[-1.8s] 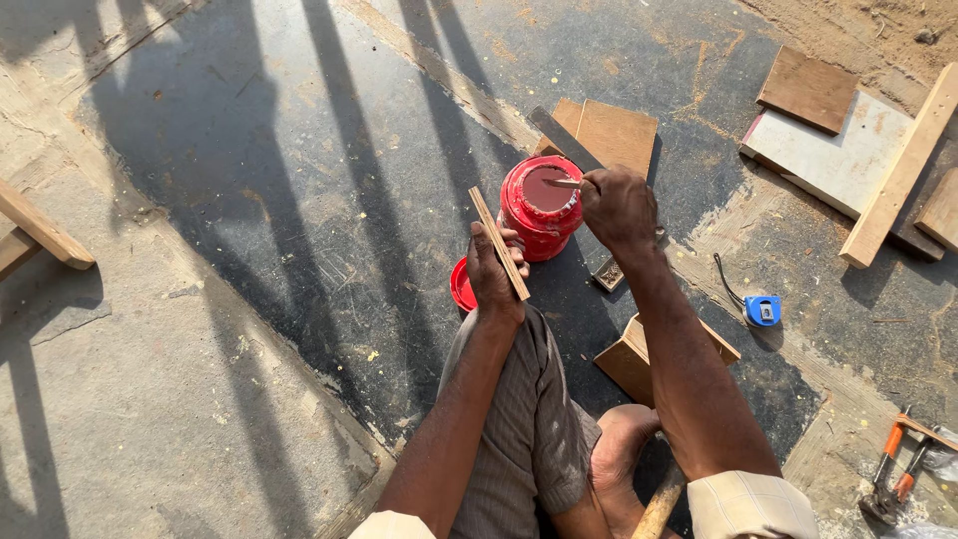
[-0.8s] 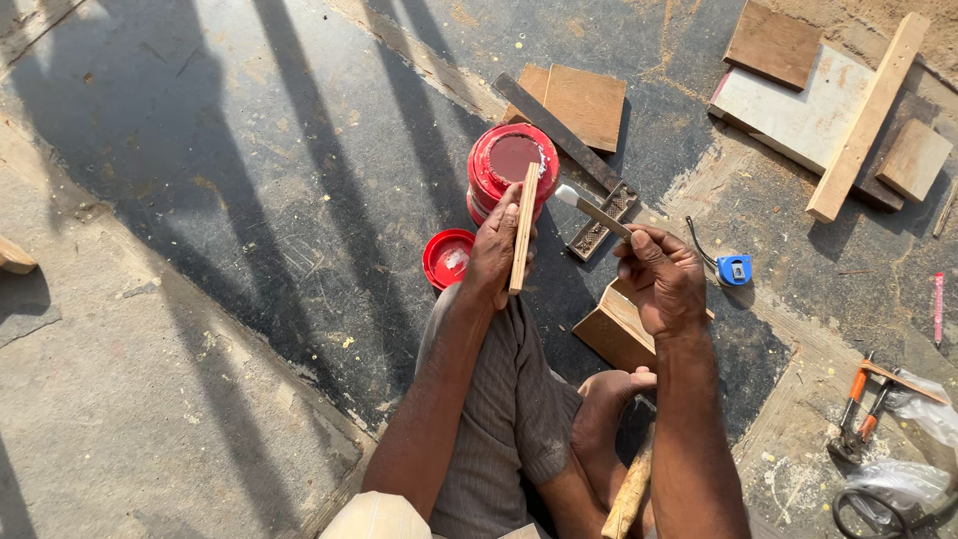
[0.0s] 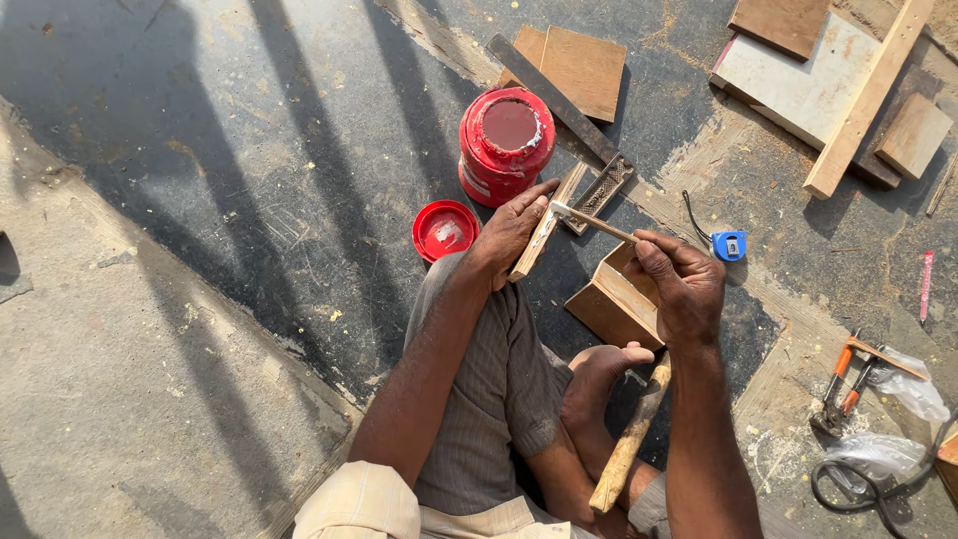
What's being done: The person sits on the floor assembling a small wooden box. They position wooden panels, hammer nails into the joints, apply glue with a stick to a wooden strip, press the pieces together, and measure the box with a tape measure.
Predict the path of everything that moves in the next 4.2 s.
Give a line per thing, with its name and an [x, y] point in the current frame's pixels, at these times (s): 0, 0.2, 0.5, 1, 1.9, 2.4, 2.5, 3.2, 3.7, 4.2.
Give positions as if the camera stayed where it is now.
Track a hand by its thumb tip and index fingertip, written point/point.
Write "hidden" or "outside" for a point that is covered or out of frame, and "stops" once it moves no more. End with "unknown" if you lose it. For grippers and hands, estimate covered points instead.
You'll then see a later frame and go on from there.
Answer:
thin wooden glue stick: [594, 223] [612, 203] [621, 202] [605, 235] [566, 281] [584, 252] [561, 285] [596, 231] [652, 181] [646, 186]
small rectangular plywood panel: [548, 222] [551, 226] [549, 229] [552, 228] [555, 228] [554, 230] [554, 226] [555, 236] stops
left hand: [543, 197]/[556, 184] [547, 200]/[560, 187] [548, 200]/[561, 190] [549, 200]/[563, 190] [553, 201]/[568, 192] [553, 205]/[567, 194] [552, 201]/[565, 190] [555, 208]/[570, 198] [558, 210]/[575, 201] [559, 214]/[576, 205]
right hand: [644, 249]/[640, 235] [657, 235]/[655, 222] [659, 242]/[659, 225] [644, 264]/[643, 248] [607, 316]/[608, 299] [619, 295]/[618, 278] [604, 318]/[603, 301] [630, 270]/[633, 255] [667, 237]/[675, 223] [665, 236]/[673, 222]

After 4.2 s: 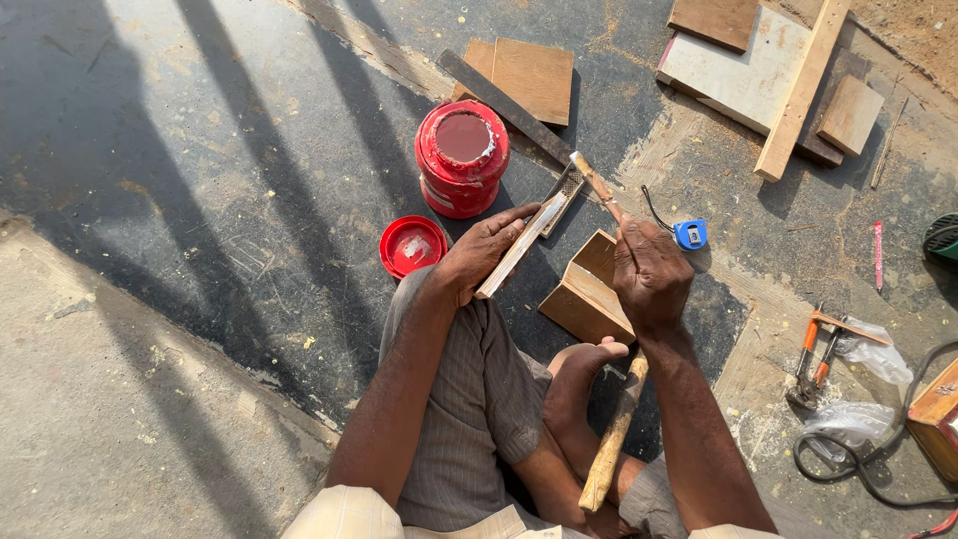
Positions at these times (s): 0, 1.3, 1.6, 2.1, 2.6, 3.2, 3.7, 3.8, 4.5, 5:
thin wooden glue stick: [597, 186] [572, 244] [578, 227] [574, 152] [480, 164] stops
small rectangular plywood panel: [521, 244] [521, 240] [520, 242] [504, 223] [438, 207] [732, 285] [684, 295] [678, 290] [589, 310] [606, 305]
partly assembled wooden box: [591, 292] [591, 292] [591, 292] [591, 292] [591, 292] [591, 292] [616, 293] [619, 273] [532, 332] [536, 326]
left hand: [519, 220]/[536, 209] [519, 215]/[536, 203] [518, 217]/[535, 206] [495, 200]/[506, 181] [424, 188]/[433, 171] [587, 254]/[578, 230] [624, 258]/[625, 253] [628, 235]/[632, 228] [573, 294]/[571, 272] [576, 286]/[575, 251]
right hand: [621, 232]/[627, 219] [603, 291]/[602, 274] [612, 275]/[612, 258] [615, 187]/[604, 184] [542, 140]/[535, 143] [717, 330]/[713, 339] [687, 320]/[690, 319] [680, 311]/[685, 306] [599, 342]/[602, 351] [602, 362]/[635, 332]

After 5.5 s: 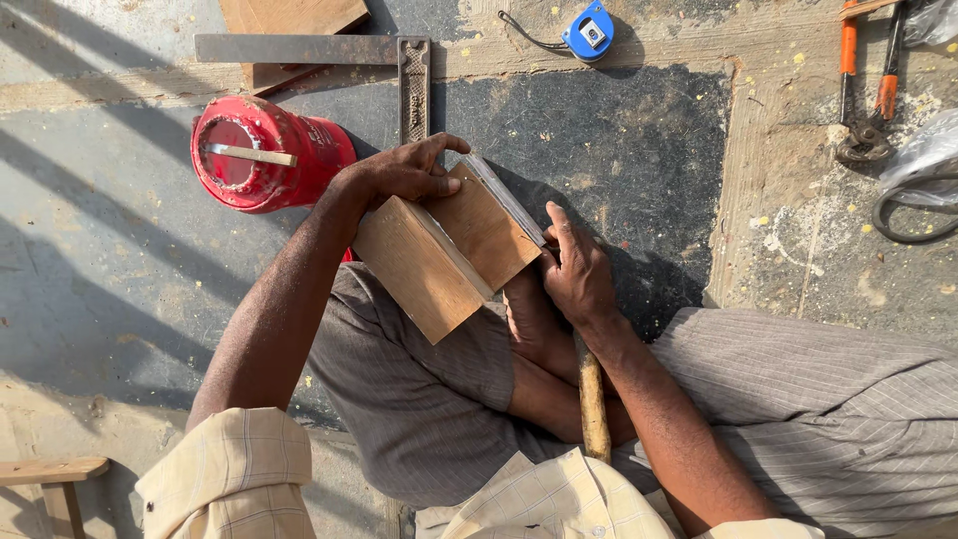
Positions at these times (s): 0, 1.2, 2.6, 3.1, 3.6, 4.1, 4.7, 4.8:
small rectangular plywood panel: [506, 199] [495, 162] stops
partly assembled wooden box: [445, 249] [443, 211] stops
left hand: [462, 186]/[465, 144] [457, 150]/[453, 125] [452, 147]/[455, 127] [450, 151]/[443, 126] [452, 150]/[445, 136] stops
right hand: [539, 247]/[553, 203] [538, 220]/[541, 190] [526, 206]/[531, 198] [533, 212]/[534, 201] [536, 209]/[538, 202] [537, 215]/[534, 198] [536, 219]/[526, 190] [538, 219]/[531, 190]

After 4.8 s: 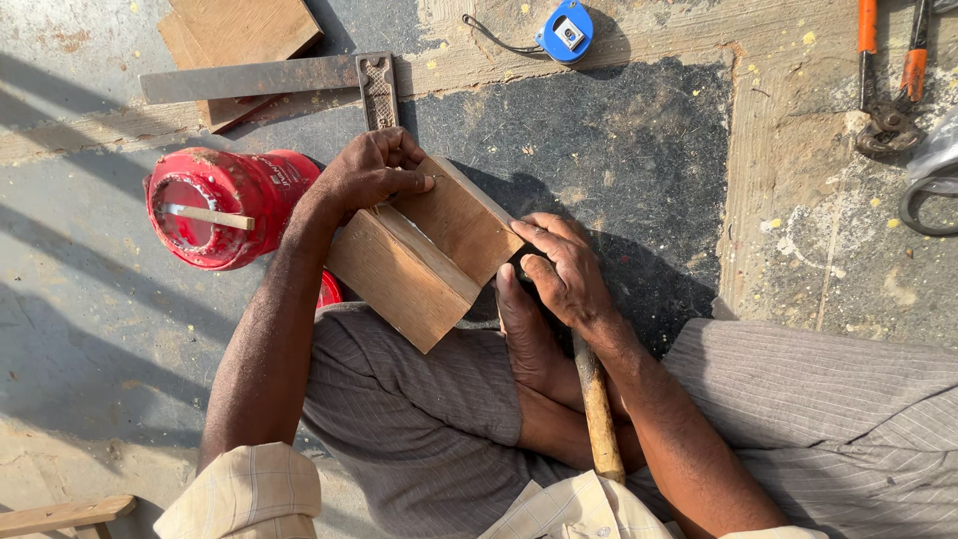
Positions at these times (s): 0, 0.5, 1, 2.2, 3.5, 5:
small rectangular plywood panel: [476, 196] [474, 191] [480, 189] [480, 201] [480, 201] [498, 173]
partly assembled wooden box: [424, 253] [421, 252] [422, 247] [426, 248] [426, 248] [456, 216]
wooden-handled ball-peen hammer: [591, 377] [591, 377] [591, 377] [591, 377] [591, 377] [539, 239]
left hand: [432, 185]/[420, 164] [429, 182]/[422, 165] [431, 181]/[438, 155] [434, 185]/[430, 164] [438, 184]/[434, 162] [452, 155]/[448, 135]
right hand: [533, 255]/[523, 221] [513, 243]/[514, 224] [515, 238]/[513, 225] [530, 256]/[528, 241] [537, 248]/[526, 239] [539, 226]/[529, 173]

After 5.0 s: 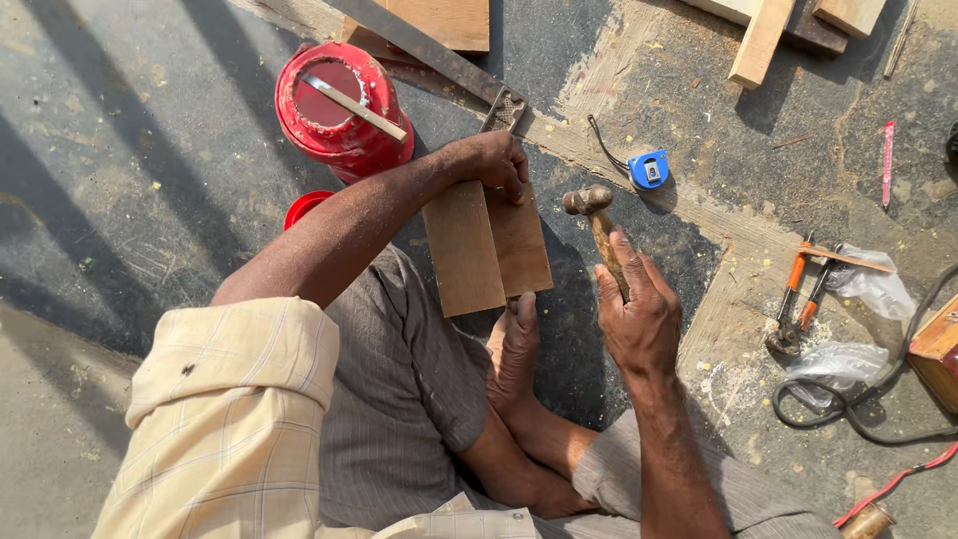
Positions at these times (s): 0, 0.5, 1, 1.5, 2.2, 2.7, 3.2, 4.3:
wooden-handled ball-peen hammer: [620, 275] [604, 253] [616, 267] [607, 269] [602, 268] [597, 273] [596, 269] [622, 366]
right hand: [602, 273]/[620, 232] [582, 241]/[596, 202] [581, 244]/[594, 205] [575, 247]/[589, 209] [573, 248]/[586, 216] [569, 255]/[581, 223] [571, 251]/[583, 215] [612, 314]/[614, 302]

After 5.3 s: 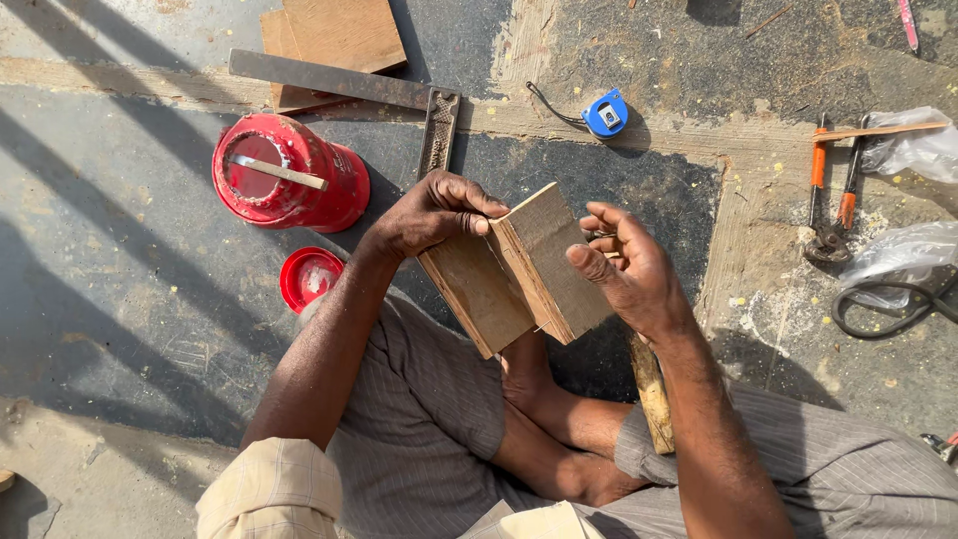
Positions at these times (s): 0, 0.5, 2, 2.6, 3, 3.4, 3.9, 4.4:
small rectangular plywood panel: [554, 262] [552, 273] [533, 208] [533, 209] [537, 205] stops
partly assembled wooden box: [494, 280] [485, 286] [509, 134] [511, 136] [508, 132] stops
wooden-handled ball-peen hammer: [641, 352] [641, 352] [641, 352] [641, 352] [606, 367] [503, 346] [504, 349] [486, 358]
right hand: [579, 254]/[593, 210] [534, 239]/[543, 228] [559, 151]/[567, 136] [563, 159]/[573, 144] [602, 286]/[631, 228] [549, 271]/[555, 227] [554, 271]/[561, 231] [547, 275]/[553, 234]

